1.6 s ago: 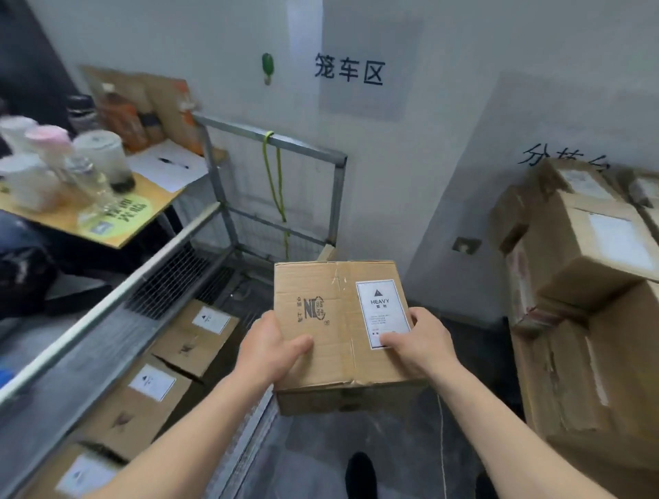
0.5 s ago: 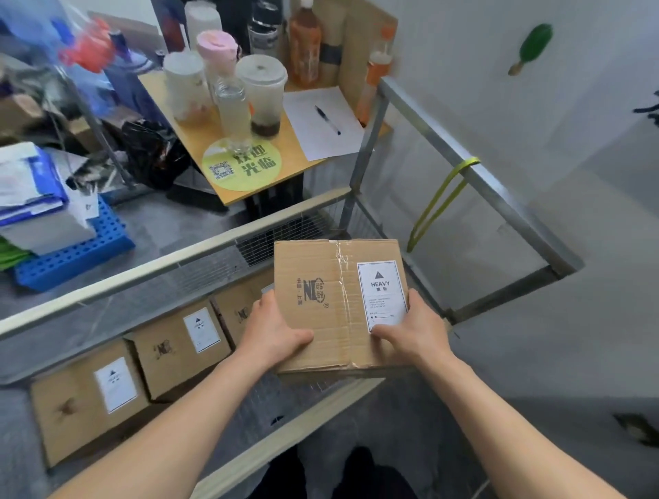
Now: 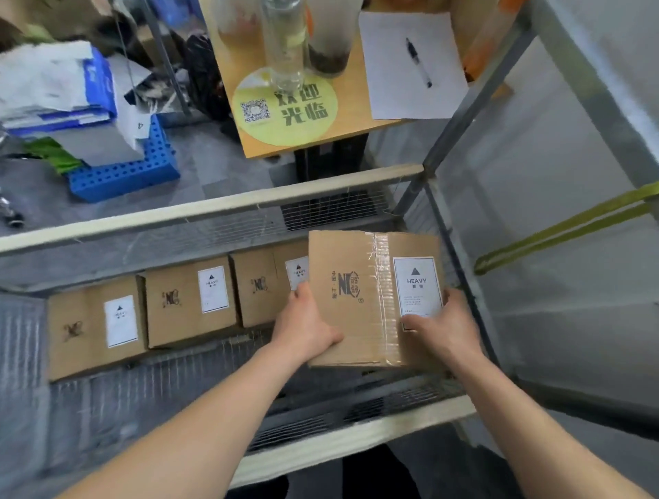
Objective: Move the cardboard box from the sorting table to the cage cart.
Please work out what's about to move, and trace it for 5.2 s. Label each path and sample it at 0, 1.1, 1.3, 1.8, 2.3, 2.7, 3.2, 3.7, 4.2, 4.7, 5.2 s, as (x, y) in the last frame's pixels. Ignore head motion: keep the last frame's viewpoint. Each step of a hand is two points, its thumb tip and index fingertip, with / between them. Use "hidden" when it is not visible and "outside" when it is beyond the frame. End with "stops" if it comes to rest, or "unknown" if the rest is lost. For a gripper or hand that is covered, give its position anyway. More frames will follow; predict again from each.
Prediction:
cardboard box with HEAVY label: (377, 298) (367, 268) (362, 267) stops
left hand: (345, 334)/(312, 288) (351, 293)/(323, 267) (344, 293)/(321, 269) (339, 296)/(329, 272) (340, 304)/(327, 278) (338, 313)/(326, 266) (405, 478)/(395, 374) outside unknown
right hand: (402, 322)/(432, 295) (384, 277)/(409, 255) (377, 274)/(403, 252) (372, 283)/(387, 261) (368, 300)/(383, 277) (376, 318)/(411, 283) (472, 496)/(534, 451) outside unknown

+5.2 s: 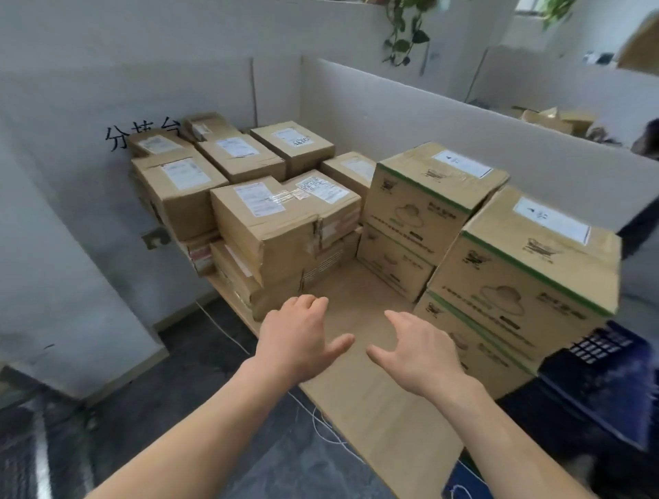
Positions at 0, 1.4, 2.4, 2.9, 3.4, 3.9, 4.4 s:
cardboard box with HEAVY label: (530, 273) (504, 268) (433, 313) (360, 355) (346, 355) (337, 359) (244, 410)
left hand: (355, 330)/(326, 297) (509, 233)/(465, 226) (368, 316)/(343, 292) (294, 358)/(275, 337) (289, 358)/(280, 331) (299, 379)/(271, 356) (192, 462)/(145, 433)
right hand: (366, 341)/(387, 309) (628, 295)/(607, 319) (534, 421)/(493, 416) (411, 452)/(390, 468) (395, 404)/(397, 411) (372, 339)/(389, 314) (269, 401)/(288, 357)

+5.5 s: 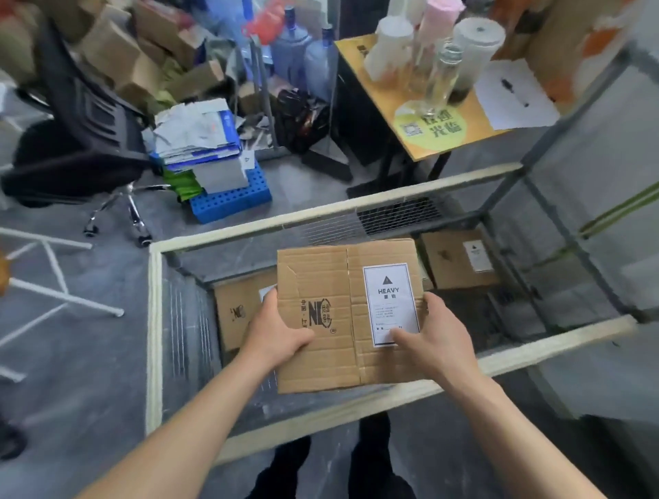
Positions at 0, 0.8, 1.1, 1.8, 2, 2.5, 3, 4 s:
cardboard box with HEAVY label: (352, 314) (272, 365) (266, 361) (260, 368) (261, 371) (262, 379) stops
left hand: (312, 338)/(294, 302) (252, 387)/(224, 363) (247, 373)/(230, 359) (233, 388)/(219, 373) (236, 389)/(219, 372) (253, 372)/(230, 355) (263, 332)/(240, 306) (346, 313)/(327, 249)
right hand: (392, 333)/(410, 307) (299, 366)/(311, 349) (291, 357)/(303, 345) (288, 377)/(297, 356) (283, 385)/(293, 365) (284, 363)/(291, 350) (289, 322)/(302, 303) (382, 313)/(420, 288)

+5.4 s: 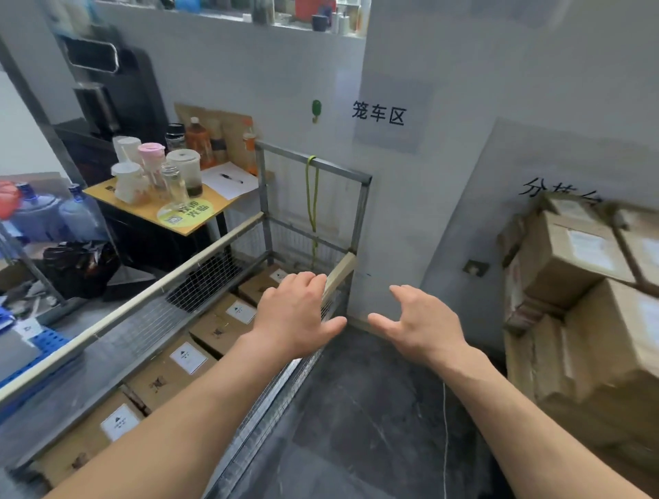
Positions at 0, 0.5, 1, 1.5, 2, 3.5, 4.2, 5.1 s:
cardboard box with HEAVY label: hidden hidden outside outside outside outside (388, 376) (243, 307)
left hand: (346, 314)/(323, 278) (414, 327)/(399, 276) (512, 438)/(507, 367) outside outside outside (352, 374)/(337, 341) (221, 328)/(184, 314)
right hand: (370, 311)/(393, 299) (443, 332)/(472, 317) (552, 470)/(605, 460) outside outside outside (428, 402)/(444, 398) (269, 301)/(279, 280)

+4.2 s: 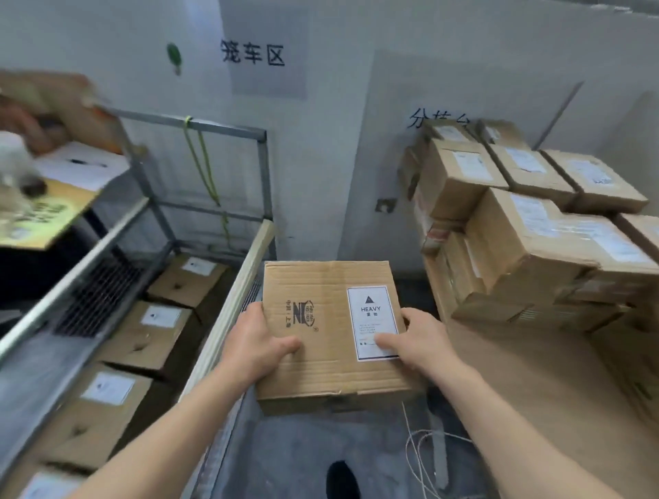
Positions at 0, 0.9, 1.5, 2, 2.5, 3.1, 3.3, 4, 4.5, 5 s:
cardboard box with HEAVY label: (335, 329) (150, 315) (81, 359) (127, 398) (139, 412) (161, 422) stops
left hand: (300, 341)/(275, 315) (129, 350)/(68, 352) (68, 396)/(9, 422) (127, 428)/(84, 455) (137, 448)/(106, 459) (145, 475)/(134, 475) (156, 468)/(132, 481) (94, 421)/(56, 432) (36, 334)/outside (138, 264)/(100, 244)
right hand: (376, 338)/(388, 329) (183, 299)/(188, 271) (115, 336)/(116, 312) (147, 371)/(143, 355) (161, 384)/(156, 370) (184, 391)/(177, 384) (188, 402)/(181, 394) (107, 388)/(107, 377) (54, 312)/(69, 289) (156, 253)/(173, 233)

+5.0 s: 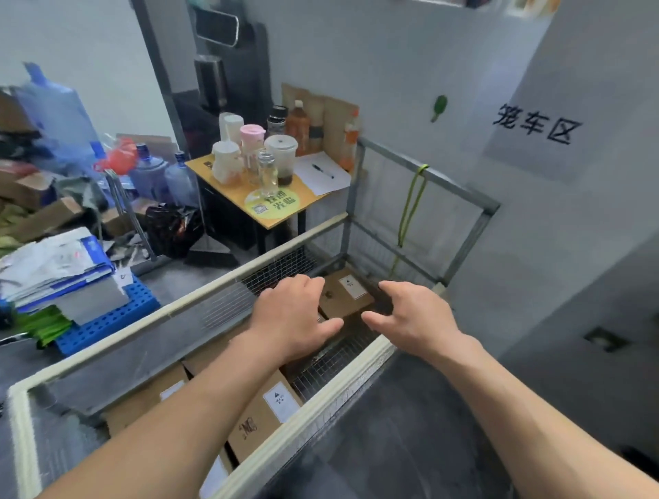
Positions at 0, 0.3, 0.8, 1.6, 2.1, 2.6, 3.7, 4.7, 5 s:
left hand: (344, 314)/(324, 274) (414, 346)/(387, 294) (556, 461)/(527, 374) unknown
right hand: (362, 310)/(382, 292) (431, 338)/(454, 315) (599, 469)/(654, 432) unknown

